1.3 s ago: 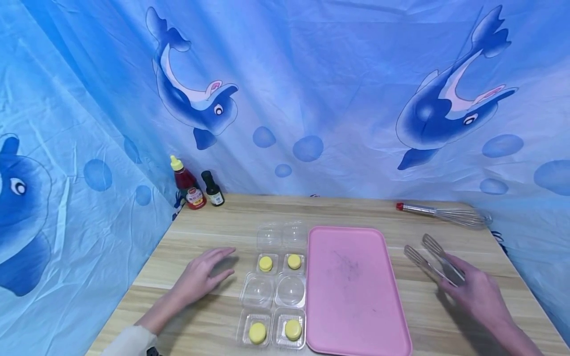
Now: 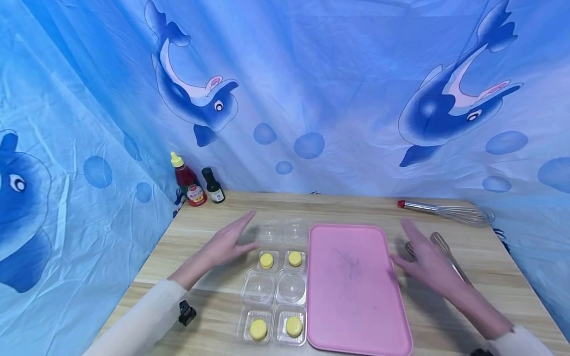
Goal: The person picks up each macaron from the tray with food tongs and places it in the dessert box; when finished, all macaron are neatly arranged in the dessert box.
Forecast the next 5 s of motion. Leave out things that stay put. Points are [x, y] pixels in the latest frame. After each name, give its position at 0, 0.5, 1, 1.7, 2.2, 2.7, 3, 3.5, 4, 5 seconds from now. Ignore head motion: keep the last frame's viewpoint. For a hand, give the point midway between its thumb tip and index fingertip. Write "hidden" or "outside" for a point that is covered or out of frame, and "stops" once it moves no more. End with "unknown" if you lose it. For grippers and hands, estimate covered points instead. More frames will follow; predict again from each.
clear plastic dessert box lid: [296, 231] [296, 231] [296, 231] [296, 231] [297, 229] [293, 225] [293, 228] [295, 232] [295, 239] [294, 253]
left hand: [251, 228] [272, 226] [283, 228] [288, 228] [288, 227] [286, 226] [286, 230] [285, 230] [283, 234] [285, 253]
right hand: [394, 239] [319, 229] [301, 228] [297, 229] [299, 226] [296, 223] [300, 225] [301, 230] [301, 239] [296, 255]

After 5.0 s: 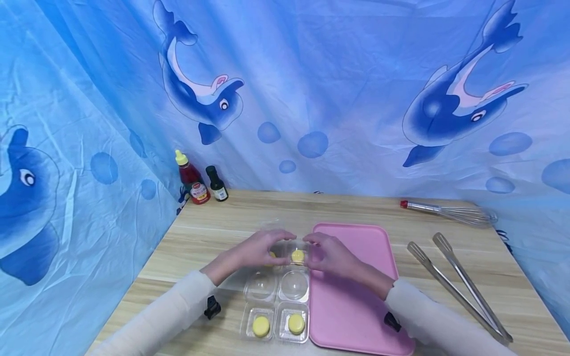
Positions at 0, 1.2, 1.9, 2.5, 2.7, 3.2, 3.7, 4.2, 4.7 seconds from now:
left hand: [288, 251] [289, 254] [289, 255] [290, 257] [290, 257] [288, 251] [261, 220] [249, 226] [254, 229]
right hand: [299, 254] [299, 256] [299, 257] [299, 262] [298, 261] [300, 258] [290, 232] [281, 224] [276, 229]

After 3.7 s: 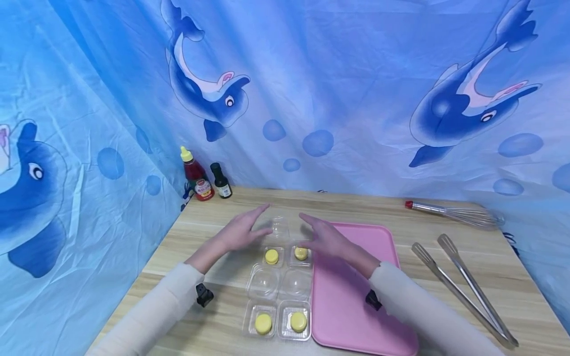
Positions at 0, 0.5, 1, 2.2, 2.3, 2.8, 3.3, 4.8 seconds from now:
clear plastic dessert box lid: [276, 229] [276, 229] [276, 229] [273, 223] [273, 223] [278, 229] [277, 230] [271, 255]
left hand: [265, 218] [252, 224] [258, 226] [263, 223] [263, 224] [266, 227] [264, 224] [262, 254]
right hand: [294, 230] [285, 222] [280, 227] [278, 222] [279, 221] [282, 222] [280, 232] [270, 256]

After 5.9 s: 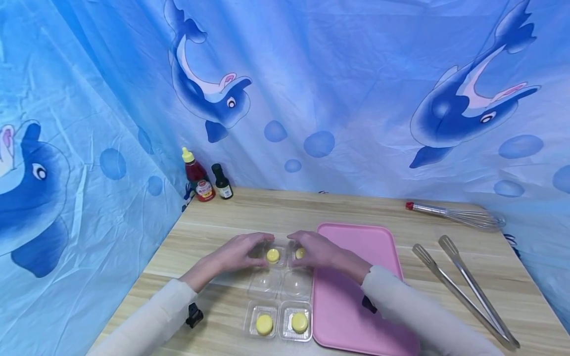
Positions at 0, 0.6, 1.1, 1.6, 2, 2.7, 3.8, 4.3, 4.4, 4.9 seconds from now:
clear plastic dessert box lid: [297, 285] [297, 285] [297, 285] [297, 285] [297, 285] [298, 284] [300, 270] [301, 274] stops
left hand: [265, 253] [266, 251] [273, 255] [279, 281] [281, 285] [283, 285] [287, 270] [289, 275] [290, 275] [288, 269]
right hand: [284, 253] [288, 252] [293, 256] [306, 282] [305, 287] [305, 287] [306, 268] [306, 265] [307, 266] [312, 278]

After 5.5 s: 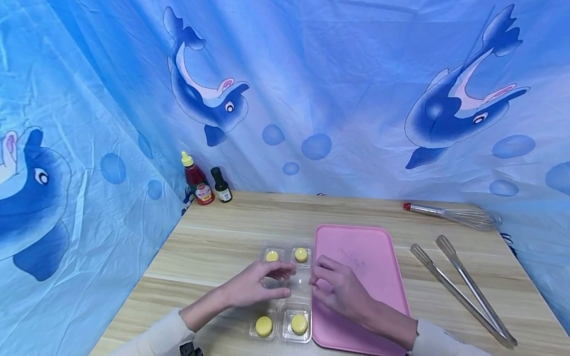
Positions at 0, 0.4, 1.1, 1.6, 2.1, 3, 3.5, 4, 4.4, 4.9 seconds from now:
clear plastic dessert box lid: [300, 281] [296, 292] [298, 320] stops
left hand: [289, 282] [285, 296] [285, 324] [285, 327] [285, 329] [287, 323] [261, 277] [244, 276] [246, 281] [246, 281]
right hand: [308, 289] [297, 296] [297, 323] [296, 325] [295, 328] [293, 324] [284, 294] [274, 287] stops

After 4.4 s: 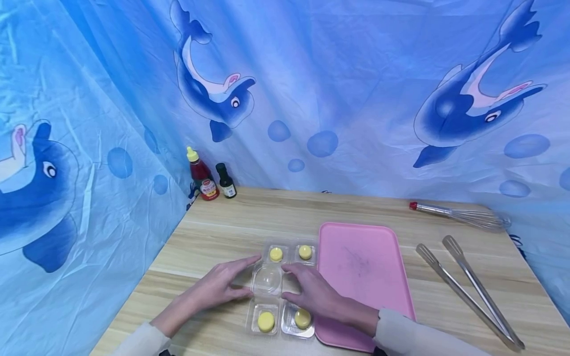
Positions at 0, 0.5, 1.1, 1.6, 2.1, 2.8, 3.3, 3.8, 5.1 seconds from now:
clear plastic dessert box lid: [267, 280] [266, 278] [262, 270] [270, 272] [274, 272] [270, 281] [271, 296] [266, 312] [265, 313]
left hand: [250, 278] [251, 278] [246, 273] [254, 273] [261, 272] [262, 282] [258, 301] [256, 316] [257, 315]
right hand: [277, 284] [275, 285] [273, 274] [278, 271] [284, 275] [273, 287] [267, 300] [261, 318] [275, 313]

